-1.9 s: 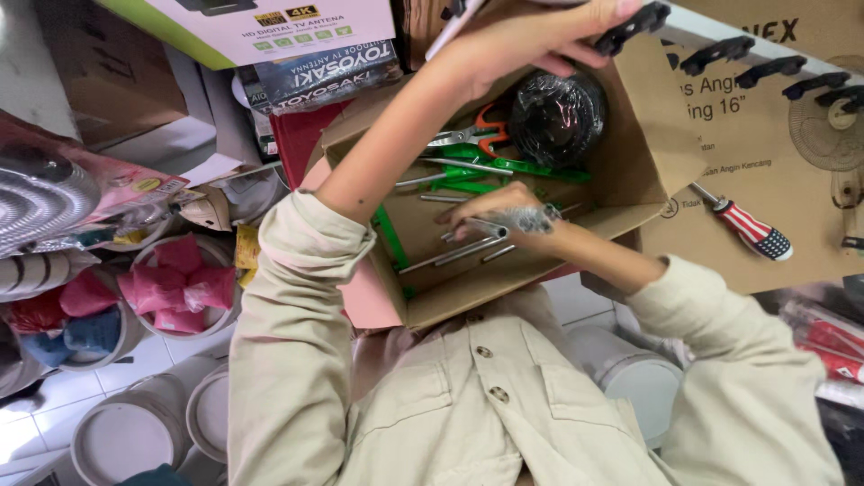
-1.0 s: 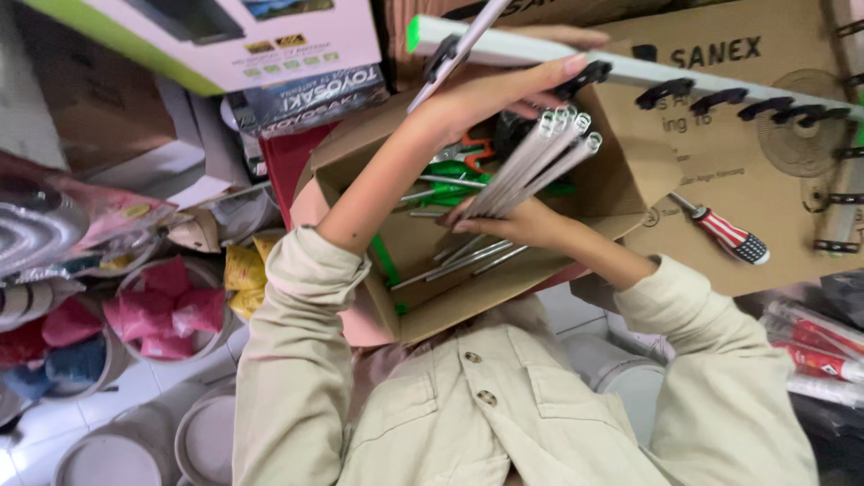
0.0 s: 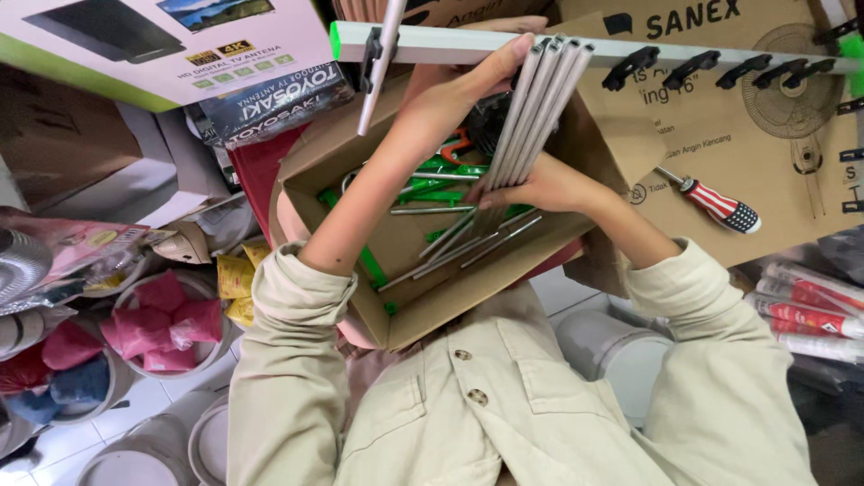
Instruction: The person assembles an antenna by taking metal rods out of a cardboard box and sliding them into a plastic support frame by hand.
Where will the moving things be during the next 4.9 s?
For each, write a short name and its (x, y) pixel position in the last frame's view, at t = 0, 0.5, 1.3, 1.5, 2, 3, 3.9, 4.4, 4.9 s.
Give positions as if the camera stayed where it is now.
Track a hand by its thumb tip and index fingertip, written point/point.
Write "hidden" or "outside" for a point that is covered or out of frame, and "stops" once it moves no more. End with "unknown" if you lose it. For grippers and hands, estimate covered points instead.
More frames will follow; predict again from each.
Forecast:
antenna boom with black clips and green cap: (607, 54) (617, 59) (592, 66) (591, 71) (592, 67) (622, 71) (636, 57) (646, 58) (647, 63)
bundle of metal rods: (513, 159) (464, 214) (443, 241) (440, 231) (504, 180) stops
long silver metal rod: hidden hidden hidden hidden (476, 217) (797, 38) outside outside outside
left hand: (522, 48)/(534, 22) (535, 73)/(522, 76) (531, 74)/(529, 72) (531, 75)/(530, 72) (516, 72)/(527, 67) (533, 83)/(542, 62) (538, 71)/(546, 53) (546, 78)/(555, 54) (549, 82)/(559, 59)
right hand: (485, 206)/(474, 193) (500, 230)/(491, 206) (476, 244)/(470, 232) (480, 220)/(479, 214) (484, 223)/(461, 209) (805, 48)/(800, 5) outside outside outside

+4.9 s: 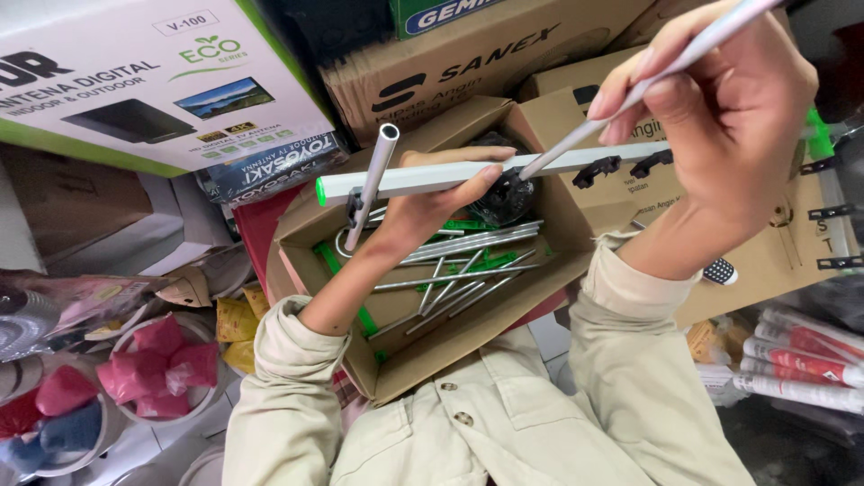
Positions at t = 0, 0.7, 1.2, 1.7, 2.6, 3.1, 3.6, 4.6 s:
antenna boom with black clips and green cap: (578, 159) (582, 165) (582, 166) (577, 177) (589, 165) (596, 185) (587, 191) (590, 193)
long silver metal rod: (641, 89) (632, 94) (625, 108) (693, 120) (666, 114) (650, 115) (705, 201) (708, 198)
left hand: (495, 173)/(505, 152) (500, 179)/(509, 159) (501, 181)/(508, 161) (510, 190)/(519, 174) (505, 185)/(507, 166) (514, 199)/(523, 184) (516, 208)/(521, 194) (518, 209)/(524, 196)
right hand: (657, 77)/(665, 74) (618, 89)/(615, 95) (642, 80)/(629, 80) (658, 126)/(659, 114) (523, 190)/(546, 177) (658, 130)/(628, 88) (632, 217)/(644, 199) (591, 214)/(620, 204)

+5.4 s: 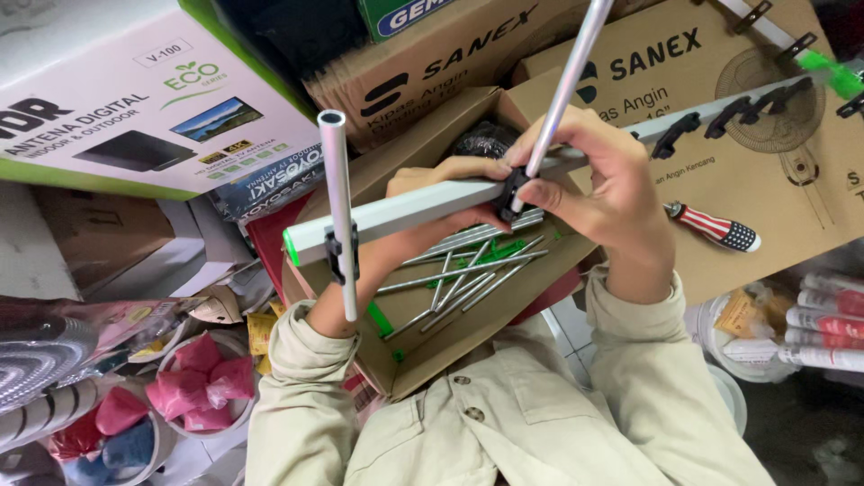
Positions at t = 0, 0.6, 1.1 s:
antenna boom with black clips and green cap: (574, 154) (593, 156) (582, 165)
long silver metal rod: (564, 89) (593, 96) (603, 92)
left hand: (503, 225)/(501, 177) (522, 237)/(519, 177) (511, 227)/(509, 183)
right hand: (516, 191)/(532, 158) (638, 66)/(583, 23) (581, 79)/(587, 81)

